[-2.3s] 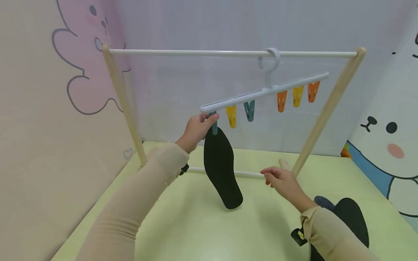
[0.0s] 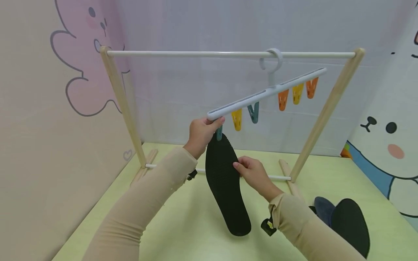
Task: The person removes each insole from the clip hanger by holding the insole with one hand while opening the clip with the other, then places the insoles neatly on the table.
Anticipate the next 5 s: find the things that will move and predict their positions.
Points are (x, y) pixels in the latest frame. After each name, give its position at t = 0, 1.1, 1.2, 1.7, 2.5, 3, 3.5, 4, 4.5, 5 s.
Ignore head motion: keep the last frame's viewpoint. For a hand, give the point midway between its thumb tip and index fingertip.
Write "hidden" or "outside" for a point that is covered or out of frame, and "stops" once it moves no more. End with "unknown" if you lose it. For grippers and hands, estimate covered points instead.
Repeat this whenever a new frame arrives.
black insole: (225, 183) (234, 184) (234, 185) (240, 188) (241, 190) (249, 193) (253, 196) (256, 197) (259, 199) (262, 201)
right hand: (233, 165) (236, 167) (237, 167) (238, 168) (239, 169) (240, 170) (240, 172) (241, 172) stops

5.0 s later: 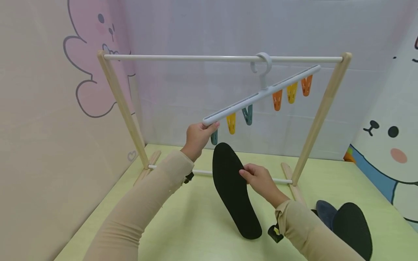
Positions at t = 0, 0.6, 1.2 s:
black insole: (233, 190) (239, 191) (250, 194)
right hand: (239, 173) (245, 173) (256, 176)

